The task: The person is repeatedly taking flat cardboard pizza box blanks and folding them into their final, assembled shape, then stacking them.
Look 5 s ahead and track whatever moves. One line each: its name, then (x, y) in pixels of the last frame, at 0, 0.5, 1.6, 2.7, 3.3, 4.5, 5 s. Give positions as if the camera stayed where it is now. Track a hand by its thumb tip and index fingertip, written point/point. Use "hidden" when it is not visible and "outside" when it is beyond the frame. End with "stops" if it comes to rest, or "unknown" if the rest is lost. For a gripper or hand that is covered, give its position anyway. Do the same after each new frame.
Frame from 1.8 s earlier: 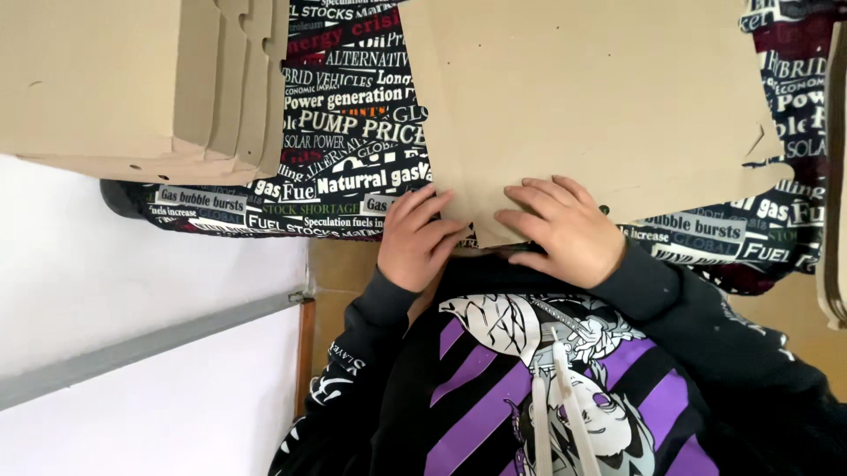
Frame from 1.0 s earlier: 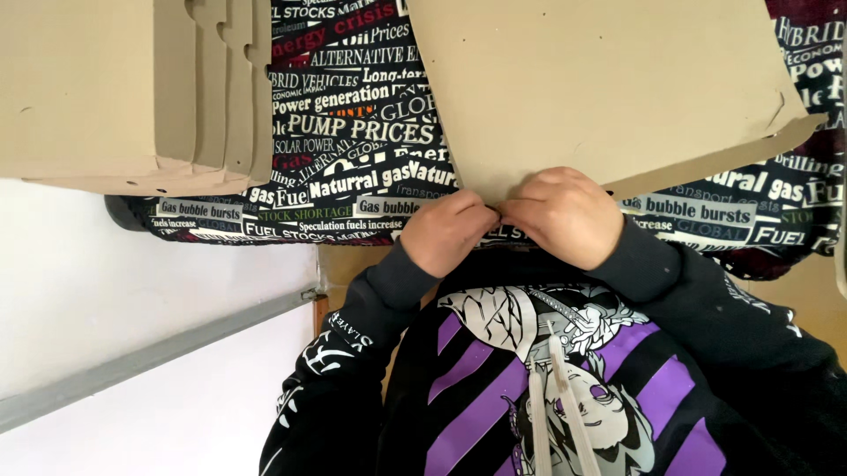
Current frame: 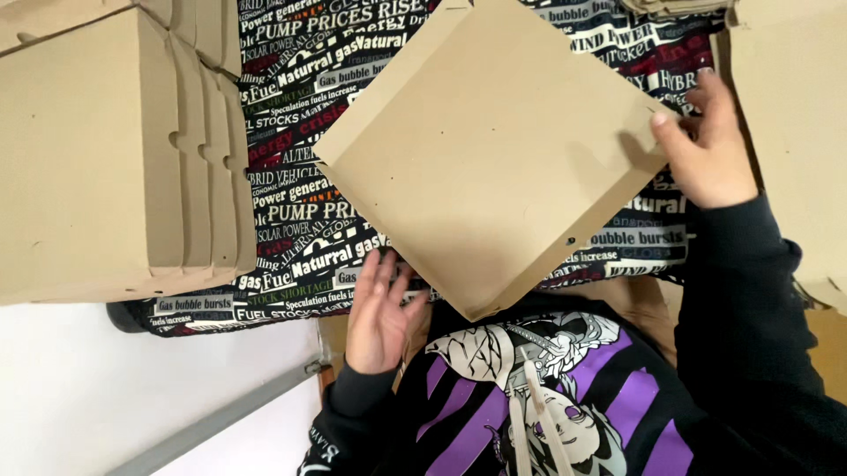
cardboard pizza box base: (492, 156) (496, 154) (414, 142) (497, 146) (460, 117) (479, 139) (476, 143)
left hand: (383, 286)/(375, 251) (380, 279)/(356, 241) (378, 312)/(374, 308) (407, 277)/(407, 273) (323, 232)/(311, 214) (424, 289)/(423, 284) (433, 277)/(430, 271)
right hand: (661, 119)/(698, 79) (644, 207)/(629, 186) (425, 276)/(436, 266) (427, 274)/(420, 269) (474, 305)/(451, 270) (454, 255)/(459, 246) (455, 268)/(460, 261)

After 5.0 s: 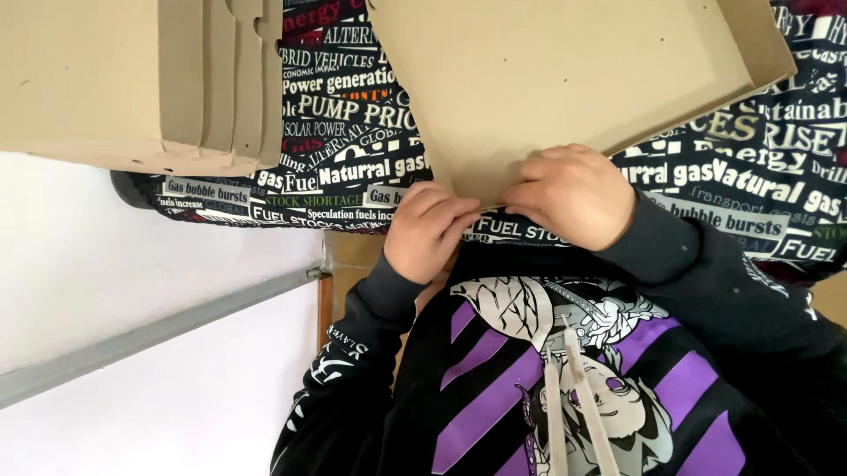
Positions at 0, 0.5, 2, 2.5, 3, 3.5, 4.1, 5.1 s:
cardboard pizza box base: (569, 59) (568, 60) outside outside outside stops
cardboard pizza box lid: outside outside outside outside outside outside outside (738, 128)
left hand: (476, 212)/(476, 205) (466, 210)/(466, 201) (458, 123)/(455, 121) outside outside outside (685, 239)/(709, 217) (606, 252)/(619, 230)
right hand: (504, 207)/(509, 201) (503, 210)/(507, 199) (605, 234)/(610, 187) outside outside outside (762, 276)/(770, 270) outside

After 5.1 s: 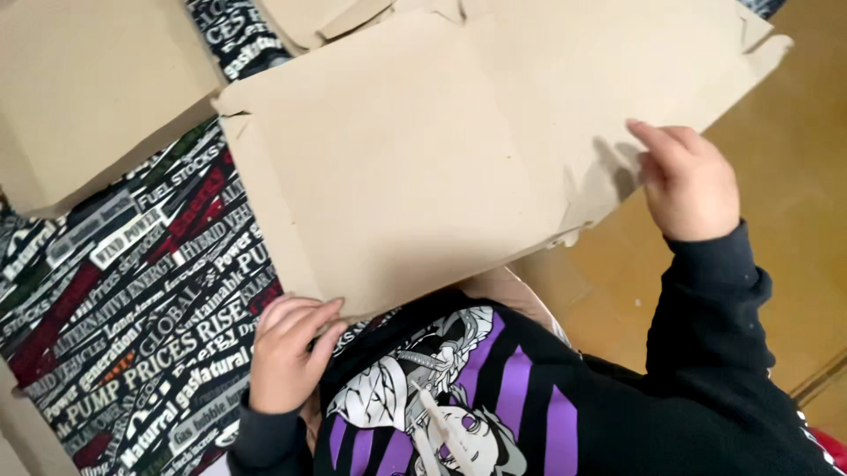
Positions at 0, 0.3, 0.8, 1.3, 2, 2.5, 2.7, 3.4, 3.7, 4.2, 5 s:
cardboard pizza box lid: (390, 165) (389, 178) (373, 150) (500, 98) (503, 106) (498, 104) (506, 99) (425, 94) (401, 93) (439, 107) (444, 109)
left hand: (347, 332)/(343, 309) (364, 340)/(364, 313) (341, 307)/(348, 315) (405, 281)/(396, 244) (396, 281)/(393, 257) (392, 252)/(393, 249) (395, 246)/(395, 244) (314, 191)/(312, 185) (439, 216)/(417, 165) (414, 264)/(406, 257) (390, 270)/(382, 270)
right hand: (645, 157)/(626, 129) (576, 180)/(545, 159) (564, 243)/(551, 216) (442, 247)/(444, 238) (440, 236)/(443, 231) (410, 246)/(414, 242) (414, 240)/(418, 241) (592, 160)/(582, 147) (517, 203)/(511, 155) (446, 226)/(440, 216) (415, 249)/(419, 239)

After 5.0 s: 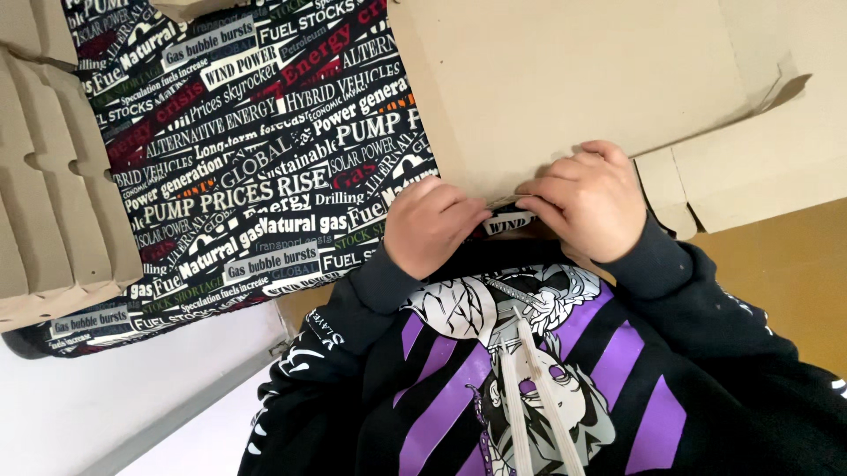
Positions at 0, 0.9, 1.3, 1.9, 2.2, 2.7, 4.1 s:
cardboard pizza box lid: (576, 73) (597, 59) (626, 26) (618, 31) (625, 40) (628, 37) (650, 123)
left hand: (487, 210)/(478, 207) (497, 209)/(496, 206) (437, 32)/outside (543, 191)/(550, 177) (536, 195)/(522, 195) (542, 193)/(528, 192) (385, 170)/(391, 77)
right hand: (520, 199)/(527, 191) (524, 225)/(522, 214) (784, 165)/(795, 155) (606, 167)/(602, 151) (565, 180)/(568, 173) (554, 185)/(558, 177) (783, 78)/(841, 44)

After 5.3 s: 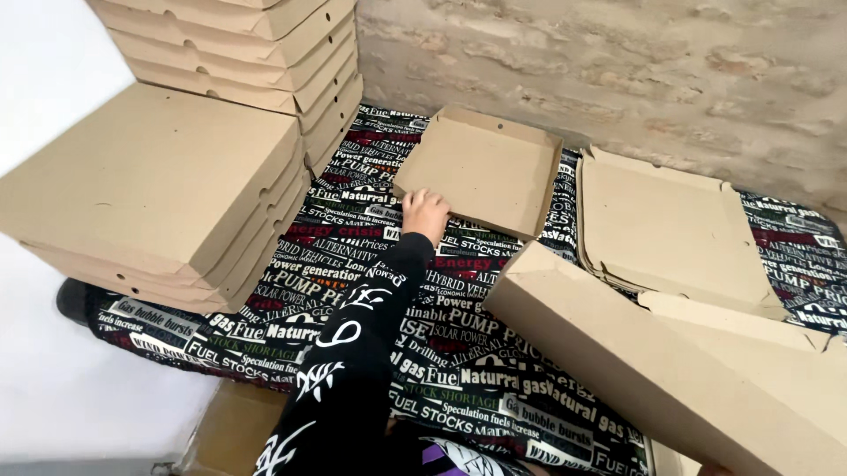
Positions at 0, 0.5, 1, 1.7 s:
cardboard pizza box base: (483, 169) (464, 254) (453, 281) (453, 281)
cardboard pizza box lid: (675, 370) (634, 378) (567, 392) (494, 270)
left hand: (449, 216)/(447, 210) (438, 328)/(432, 328) (285, 413)/(383, 306) (406, 284)/(406, 262)

